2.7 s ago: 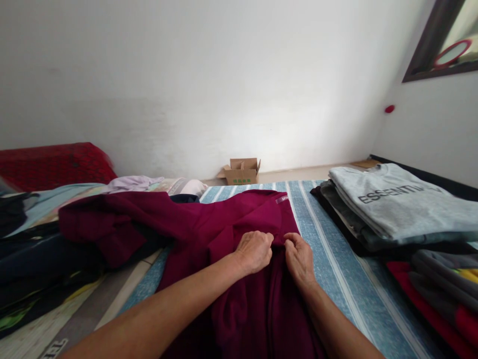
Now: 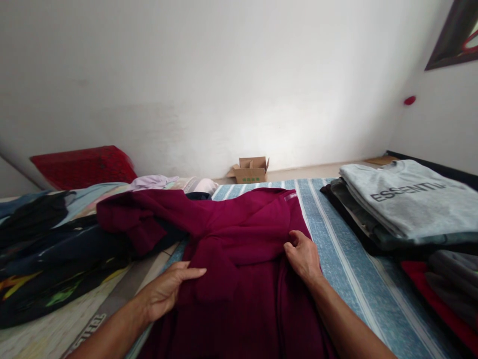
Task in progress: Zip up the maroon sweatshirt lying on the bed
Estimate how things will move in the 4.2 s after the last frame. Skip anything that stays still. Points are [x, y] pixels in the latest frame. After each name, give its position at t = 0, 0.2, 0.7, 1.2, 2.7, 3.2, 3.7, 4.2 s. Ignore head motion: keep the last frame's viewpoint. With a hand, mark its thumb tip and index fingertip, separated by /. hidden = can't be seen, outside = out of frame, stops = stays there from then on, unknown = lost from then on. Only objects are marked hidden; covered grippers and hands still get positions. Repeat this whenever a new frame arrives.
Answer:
left hand: [208, 262]/[209, 268] [199, 264]/[203, 266] [262, 265]/[266, 259] [272, 242]/[275, 243] [289, 263]/[288, 261] [292, 266]/[299, 264] [282, 252]/[285, 250] [287, 245]/[287, 251]
right hand: [289, 243]/[289, 233] [290, 242]/[289, 232] [291, 241]/[290, 231] [294, 238]/[288, 234] [288, 233]/[282, 241] [284, 233]/[279, 241] [286, 231]/[281, 240] [298, 224]/[288, 236]

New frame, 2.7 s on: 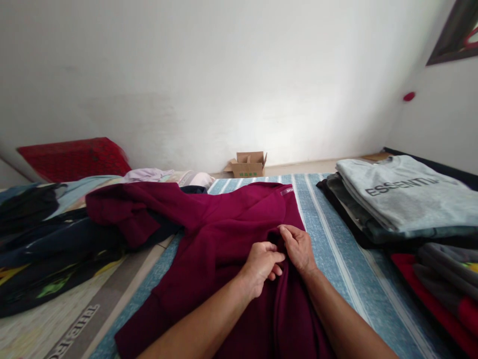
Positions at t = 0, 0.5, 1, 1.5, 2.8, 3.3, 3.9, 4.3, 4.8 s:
left hand: [283, 256]/[282, 254] [285, 259]/[292, 257] [275, 246]/[279, 243] [281, 239]/[281, 245] [281, 242]/[283, 241] [288, 238]/[282, 241] [276, 248]/[278, 240] stops
right hand: [282, 227]/[276, 235] [278, 227]/[273, 235] [280, 226]/[276, 234] [292, 219]/[283, 231] [294, 219]/[283, 230] [294, 220]/[286, 225] [292, 228]/[287, 223] [290, 235]/[281, 229] [289, 235]/[279, 232]

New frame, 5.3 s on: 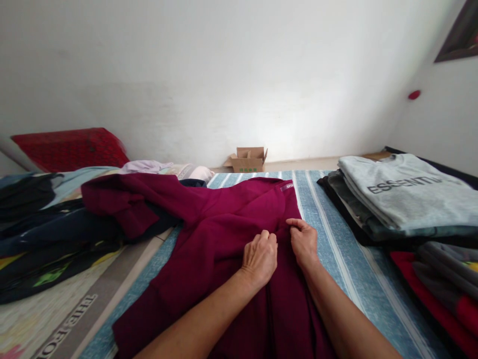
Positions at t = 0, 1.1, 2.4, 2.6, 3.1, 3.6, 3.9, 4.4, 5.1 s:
maroon sweatshirt: [231, 251] [231, 251] [231, 252] [231, 253] [232, 253] [231, 257] [232, 261] [232, 266] [227, 264]
left hand: [275, 245]/[275, 245] [274, 243]/[279, 240] [272, 235]/[273, 244] [276, 234]/[278, 240] [269, 243]/[271, 238] [268, 257]/[269, 233] [267, 263]/[267, 233] [266, 268]/[267, 234] [267, 265]/[271, 243]
right hand: [293, 229]/[285, 223] [290, 234]/[282, 227] [283, 228]/[277, 228] [281, 228]/[277, 230] [273, 233]/[275, 229] [271, 237]/[277, 225] [271, 239]/[280, 223] [271, 238]/[280, 223] [275, 251]/[270, 235]

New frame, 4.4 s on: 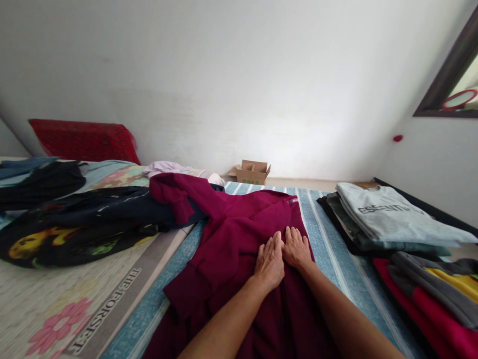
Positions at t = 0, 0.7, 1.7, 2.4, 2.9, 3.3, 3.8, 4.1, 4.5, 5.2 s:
maroon sweatshirt: [246, 259] [242, 258] [243, 249] stops
left hand: [277, 261]/[278, 235] [278, 259]/[280, 244] [275, 236]/[277, 239] [279, 234]/[280, 233] [281, 237]/[281, 232] [283, 238]/[286, 243] [281, 251]/[284, 239] [280, 252]/[285, 240] [281, 250]/[284, 240] [281, 247]/[283, 241]
right hand: [280, 240]/[287, 229] [284, 251]/[279, 238] [285, 245]/[289, 232] [279, 250]/[280, 238] [279, 251]/[280, 240] [290, 248]/[283, 247] [287, 251]/[285, 239] [287, 251]/[282, 238] [288, 251]/[283, 238] [288, 249]/[286, 236]

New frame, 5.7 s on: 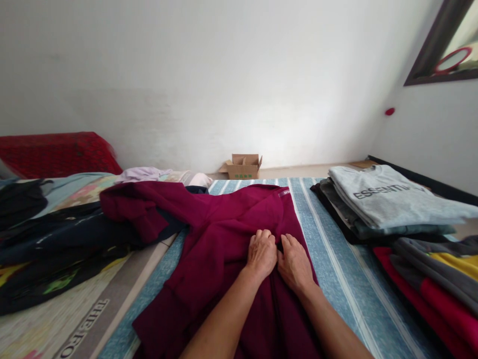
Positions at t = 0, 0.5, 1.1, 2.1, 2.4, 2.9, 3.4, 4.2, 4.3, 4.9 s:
left hand: [274, 244]/[275, 245] [277, 245]/[279, 243] [267, 234]/[268, 232] [267, 237]/[271, 223] [271, 235]/[272, 231] [268, 238]/[275, 234] [278, 237]/[275, 241] [274, 249]/[277, 253] [273, 251]/[276, 255] [268, 241]/[276, 238]
right hand: [282, 250]/[281, 235] [282, 251]/[278, 240] [272, 257]/[281, 240] [286, 244]/[283, 241] [284, 243]/[284, 240] [287, 240]/[288, 242] [286, 238]/[288, 243] [282, 235]/[280, 241] [283, 236]/[279, 241] [279, 243]/[275, 241]

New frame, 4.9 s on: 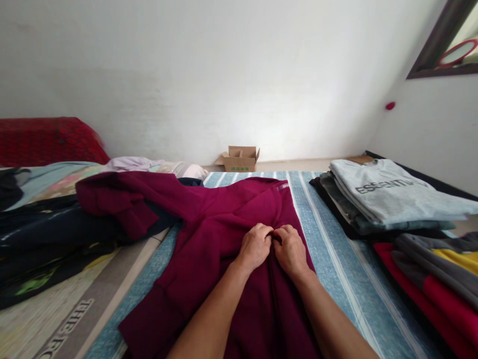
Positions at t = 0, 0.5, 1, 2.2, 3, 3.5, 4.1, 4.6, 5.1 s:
left hand: [266, 236]/[274, 233] [273, 236]/[274, 239] [272, 240]/[274, 239] [268, 238]/[272, 237] [267, 246]/[273, 231] [266, 227]/[267, 228] [270, 230]/[274, 226] [274, 240]/[278, 238] [269, 257]/[276, 238]
right hand: [277, 238]/[272, 236] [277, 242]/[273, 235] [278, 243]/[276, 233] [276, 242]/[270, 230] [288, 234]/[283, 224] [285, 235]/[278, 226] [273, 243]/[269, 239] [282, 240]/[273, 231] [278, 241]/[272, 234]

